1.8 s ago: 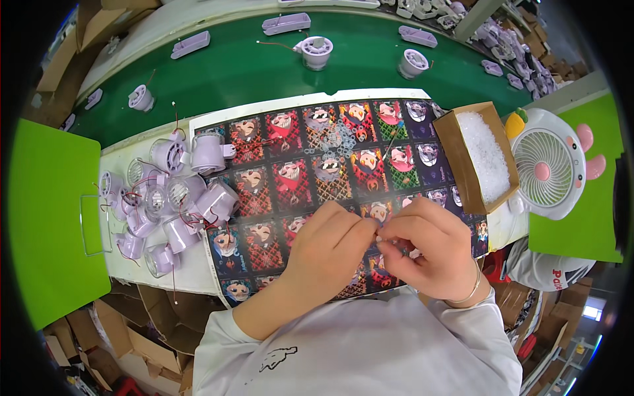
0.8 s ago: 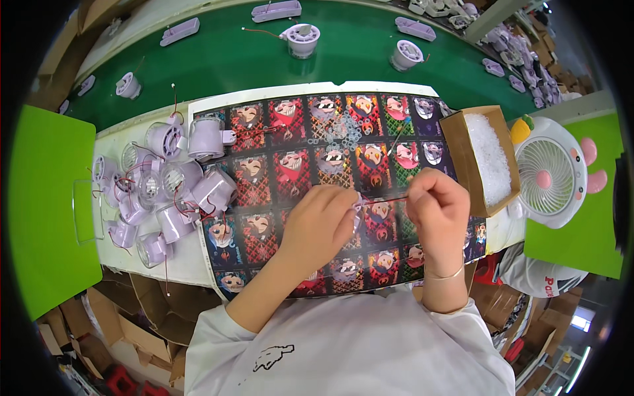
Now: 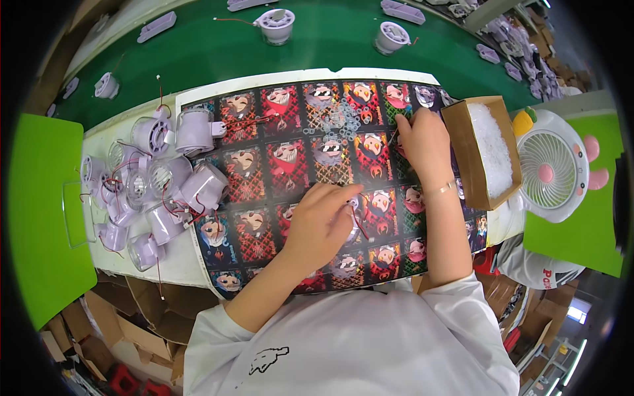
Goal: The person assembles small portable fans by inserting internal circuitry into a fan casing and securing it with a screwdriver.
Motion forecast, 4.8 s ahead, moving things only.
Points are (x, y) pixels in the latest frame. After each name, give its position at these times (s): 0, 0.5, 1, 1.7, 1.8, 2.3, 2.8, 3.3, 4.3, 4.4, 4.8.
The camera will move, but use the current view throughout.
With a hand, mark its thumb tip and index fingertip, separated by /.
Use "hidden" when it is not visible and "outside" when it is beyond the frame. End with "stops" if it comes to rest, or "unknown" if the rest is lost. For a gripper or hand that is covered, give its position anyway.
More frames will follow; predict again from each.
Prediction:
lilac fan head casing with wires: (353, 220) (346, 210) (341, 208) (354, 213) (355, 215) (339, 211) (344, 211) (347, 199) (352, 221) (352, 224) (356, 225)
small blue-handled screwdriver: (398, 132) (404, 219) (381, 244) (402, 226) (395, 206) (404, 198) (414, 189) (425, 179) (425, 179) (425, 179) (432, 155)
left hand: (341, 209)/(358, 188) (347, 209)/(353, 183) (346, 209)/(352, 184) (343, 202)/(350, 183) (341, 200)/(350, 183) (323, 212)/(324, 188) (344, 238)/(344, 218) (363, 230)/(375, 215) (346, 211)/(352, 185) (346, 211)/(353, 185) (342, 208)/(357, 185)
right hand: (405, 121)/(414, 127) (375, 223)/(385, 212) (360, 228)/(369, 225) (372, 216)/(376, 213) (376, 205)/(374, 204) (395, 208)/(393, 172) (357, 147)/(354, 142) (381, 234)/(387, 228) (372, 193)/(362, 185) (363, 202)/(355, 189) (422, 154)/(431, 158)

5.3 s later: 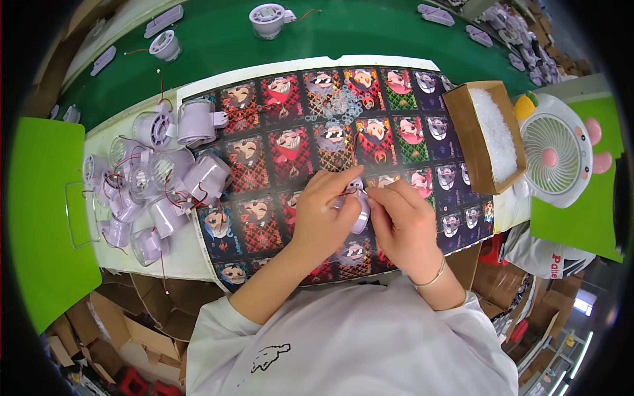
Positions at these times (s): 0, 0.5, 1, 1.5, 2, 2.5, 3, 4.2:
lilac fan head casing with wires: (358, 209) (363, 206) (338, 110) (282, 12) stops
lilac fan head casing with wires: (267, 20) (267, 20) (267, 20) (227, 28) (289, 214) (312, 213) (338, 208) (340, 196)
left hand: (351, 196)/(358, 170) (347, 188)/(358, 169) (312, 188)/(291, 141) (301, 198)/(311, 183) (277, 198)/(283, 176) (333, 202)/(310, 170) (347, 201)/(342, 171) (389, 228)/(400, 208)
right hand: (372, 208)/(367, 196) (387, 187)/(374, 176) (354, 144)/(364, 95) (234, 50)/(227, 20) (337, 201)/(328, 192) (319, 117)/(319, 110) (371, 182)/(374, 175) (405, 221)/(408, 212)

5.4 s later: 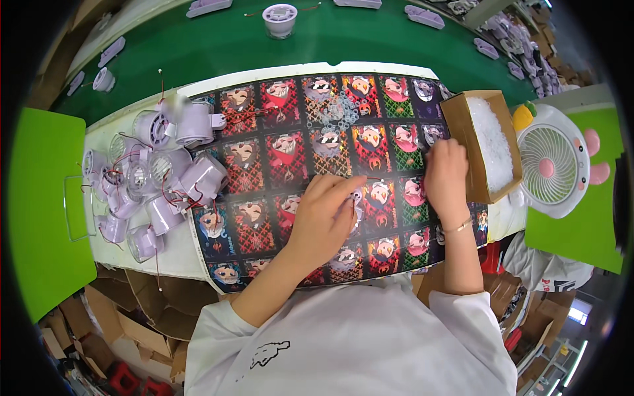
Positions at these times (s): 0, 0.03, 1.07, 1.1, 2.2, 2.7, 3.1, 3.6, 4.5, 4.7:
lilac fan head casing with wires: (355, 210) (353, 210) (363, 209) (364, 210) (370, 243) (373, 239) (376, 236) (378, 233) stops
small blue-handled screwdriver: (434, 145) (434, 145) hidden hidden (443, 173) stops
left hand: (342, 203)/(360, 179) (341, 203)/(359, 178) (340, 193)/(350, 178) (339, 193)/(349, 178) (330, 221)/(319, 198) (381, 256)/(390, 241) (385, 247)/(391, 236) (365, 218)/(373, 197) (361, 212)/(376, 192) (362, 212)/(377, 191)
right hand: (431, 158)/(434, 155) (422, 166)/(424, 163) (382, 202)/(365, 190) (386, 199)/(370, 187) (437, 207)/(437, 201) (396, 258)/(397, 251) (412, 239)/(411, 236) (398, 209)/(390, 201) (392, 228)/(390, 218) (390, 229)/(388, 218)

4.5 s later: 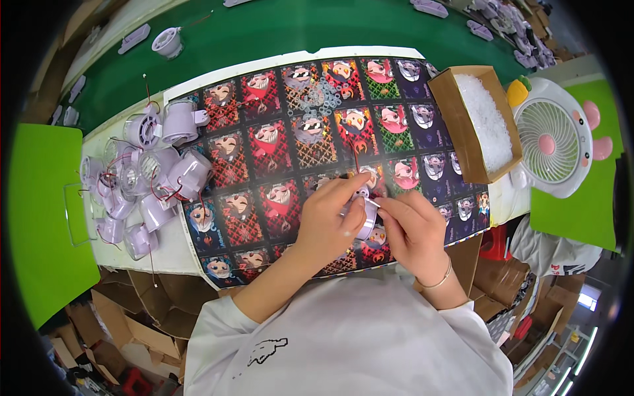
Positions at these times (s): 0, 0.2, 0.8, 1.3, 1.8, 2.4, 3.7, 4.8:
lilac fan head casing with wires: (365, 215) (366, 216) (370, 219) (370, 221) (355, 205) outside (258, 18) (258, 18)
lilac fan head casing with wires: (181, 122) (181, 122) (181, 122) (181, 122) (181, 122) (173, 118) (323, 215) (366, 213)
left hand: (352, 199)/(366, 176) (353, 198)/(366, 175) (367, 207)/(372, 184) (366, 201)/(371, 180) (353, 191)/(353, 167) (190, 109)/(191, 105) (364, 242)/(371, 221) (360, 211)/(371, 185)
right hand: (384, 214)/(380, 203) (383, 214)/(378, 202) (390, 220)/(382, 207) (398, 207)/(384, 195) (378, 215)/(382, 166) (321, 19)/outside (384, 242)/(384, 227) (385, 201)/(375, 188)

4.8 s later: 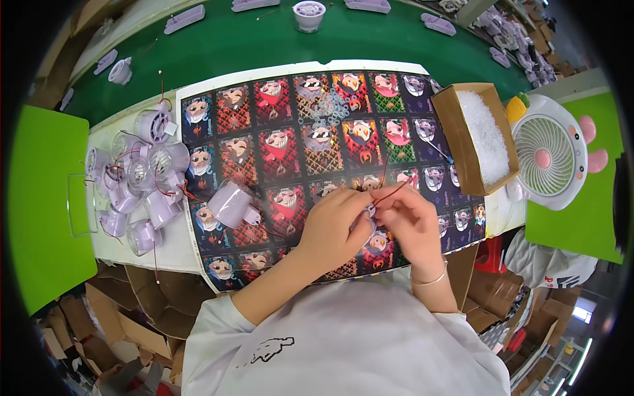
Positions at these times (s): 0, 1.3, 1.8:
left hand: (363, 217)/(375, 194) (358, 205)/(368, 182) (361, 205)/(368, 184)
right hand: (387, 209)/(378, 196) (380, 216)/(378, 207) (387, 199)/(392, 201)

